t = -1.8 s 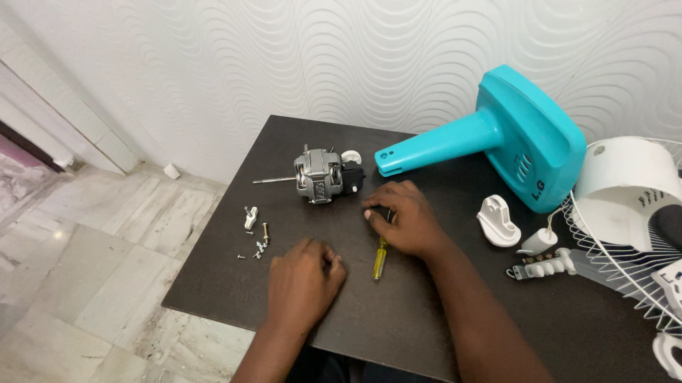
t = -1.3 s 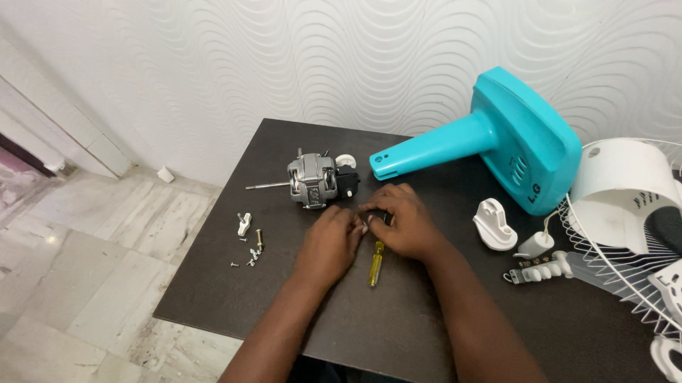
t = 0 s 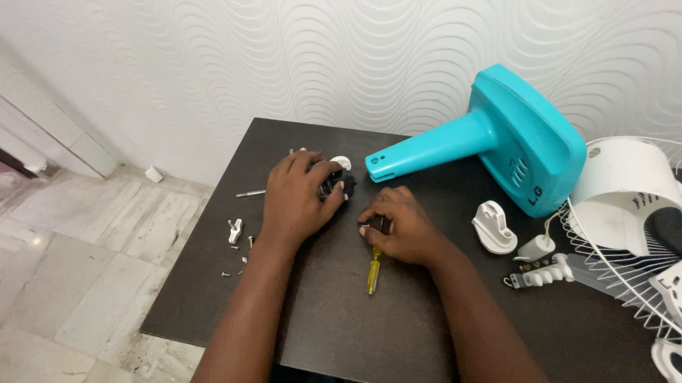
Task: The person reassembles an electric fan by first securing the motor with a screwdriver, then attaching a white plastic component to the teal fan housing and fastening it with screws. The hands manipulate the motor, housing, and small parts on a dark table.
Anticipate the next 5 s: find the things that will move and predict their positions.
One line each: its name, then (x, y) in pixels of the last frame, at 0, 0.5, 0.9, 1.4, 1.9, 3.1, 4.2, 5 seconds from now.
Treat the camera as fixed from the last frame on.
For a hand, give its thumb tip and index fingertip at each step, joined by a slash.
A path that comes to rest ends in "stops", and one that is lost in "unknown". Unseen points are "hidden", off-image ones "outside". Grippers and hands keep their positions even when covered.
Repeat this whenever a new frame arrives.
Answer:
metal fan motor with black gearbox: (313, 184) (313, 190) (313, 190) (314, 190) (325, 198) (326, 194) (303, 178) (308, 181)
yellow-handled screwdriver: (375, 266) (375, 266) (375, 266) (375, 266) (375, 266) (375, 266) (392, 232) (376, 194)
small silver screw: (363, 226) (364, 226) (364, 224) (363, 220) (362, 195) (367, 189) hidden hidden
left hand: (339, 186)/(334, 165) (341, 188)/(332, 171) (336, 189)/(330, 169) (337, 188)/(333, 171) (349, 195)/(345, 179) (346, 191)/(340, 173) (323, 167)/(314, 148) (329, 182)/(312, 156)
right hand: (364, 236)/(363, 224) (368, 235)/(368, 225) (371, 235)/(370, 224) (365, 225)/(368, 218) (366, 198)/(369, 194) (368, 198)/(373, 187) (391, 246)/(379, 216) (372, 200)/(372, 184)

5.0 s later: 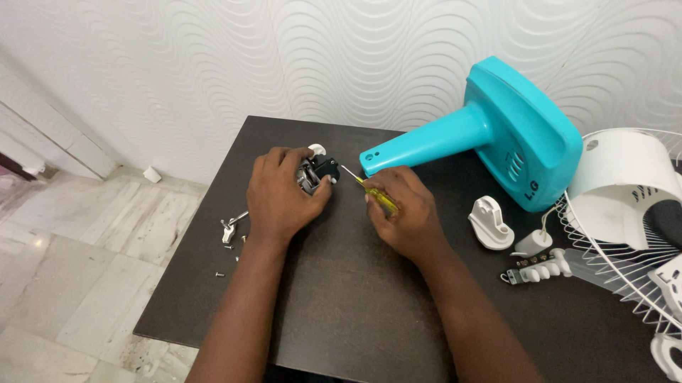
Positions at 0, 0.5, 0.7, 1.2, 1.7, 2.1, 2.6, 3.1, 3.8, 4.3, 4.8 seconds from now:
yellow-handled screwdriver: (372, 191) (372, 198) (363, 206) (361, 205) (361, 206) (370, 197) (368, 198) (362, 201) (356, 199) stops
left hand: (325, 180)/(308, 154) (326, 171)/(316, 158) (322, 171)/(312, 158) (322, 171)/(315, 159) (320, 174)/(315, 158) (321, 174)/(316, 158) (321, 174)/(316, 160) (314, 167)/(308, 151) (314, 168)/(309, 152) (323, 170)/(314, 154) (334, 183)/(316, 156)
right hand: (368, 198)/(368, 181) (370, 208)/(369, 191) (360, 216)/(357, 200) (355, 210)/(350, 196) (355, 210)/(350, 197) (364, 200)/(365, 191) (361, 202)/(363, 192) (356, 204)/(356, 196) (353, 206)/(348, 198) (351, 208)/(353, 195) (350, 205)/(355, 200)

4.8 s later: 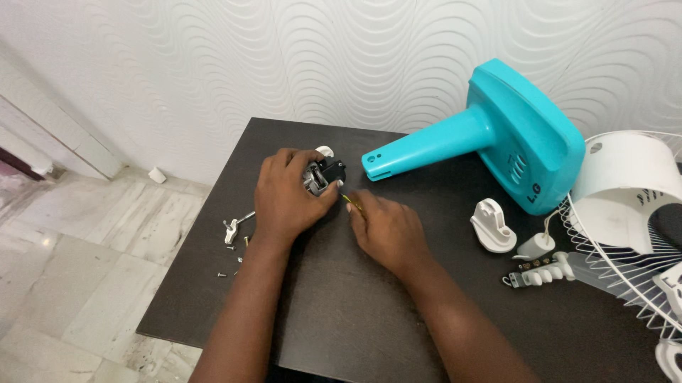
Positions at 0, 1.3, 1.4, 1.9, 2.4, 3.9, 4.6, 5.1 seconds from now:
yellow-handled screwdriver: (356, 205) (368, 189) (368, 189) (369, 190) (370, 188) (371, 192) stops
right hand: (350, 207)/(356, 202) (363, 193)/(368, 181) (362, 194)/(366, 181) (361, 193)/(373, 187) (363, 189)/(374, 187) (361, 190)/(372, 186) (369, 195)/(369, 185) (360, 193)/(374, 197)

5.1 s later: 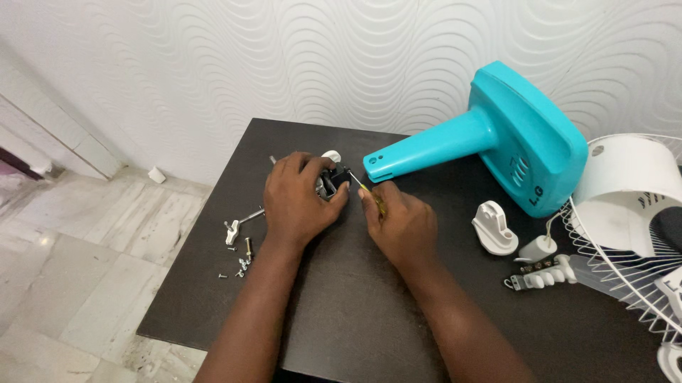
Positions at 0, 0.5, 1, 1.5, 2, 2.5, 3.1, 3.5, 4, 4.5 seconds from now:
left hand: (343, 186)/(328, 166) (339, 194)/(333, 159) (341, 186)/(333, 153) (337, 187)/(333, 154) (338, 188)/(337, 159) (339, 189)/(338, 161) stops
right hand: (363, 193)/(376, 197) (364, 192)/(378, 191) (367, 193)/(378, 189) (368, 194)/(376, 180) (370, 190)/(371, 175) (369, 190)/(367, 177) (369, 194)/(375, 181) (369, 190)/(375, 180) (366, 186)/(377, 190) (368, 194)/(375, 181)

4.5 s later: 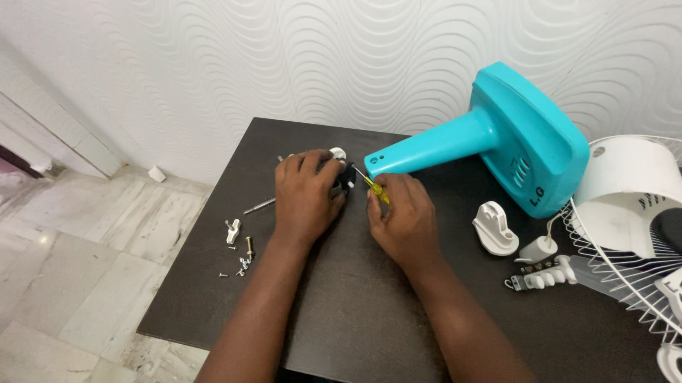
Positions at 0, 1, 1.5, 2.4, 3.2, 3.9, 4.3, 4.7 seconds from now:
right hand: (370, 194)/(377, 180) (370, 190)/(375, 181) (368, 186)/(381, 198) (367, 190)/(376, 184) (368, 189)/(374, 179) (369, 184)/(374, 185) (367, 187)/(376, 182) (371, 181)/(379, 182)

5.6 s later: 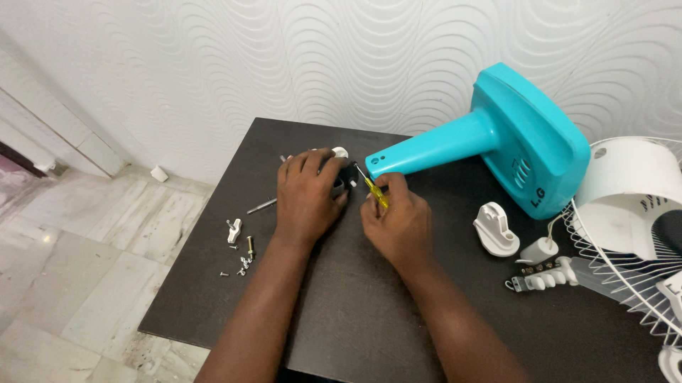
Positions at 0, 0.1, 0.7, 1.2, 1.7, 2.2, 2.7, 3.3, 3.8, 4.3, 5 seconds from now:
right hand: (369, 196)/(381, 182) (369, 195)/(380, 181) (370, 195)/(376, 180) (372, 184)/(381, 193) (379, 190)/(384, 180) (369, 190)/(378, 180) (371, 182)/(377, 185) (373, 188)/(381, 178) (372, 189)/(378, 180) (369, 181)/(377, 189) (375, 192)/(381, 186)

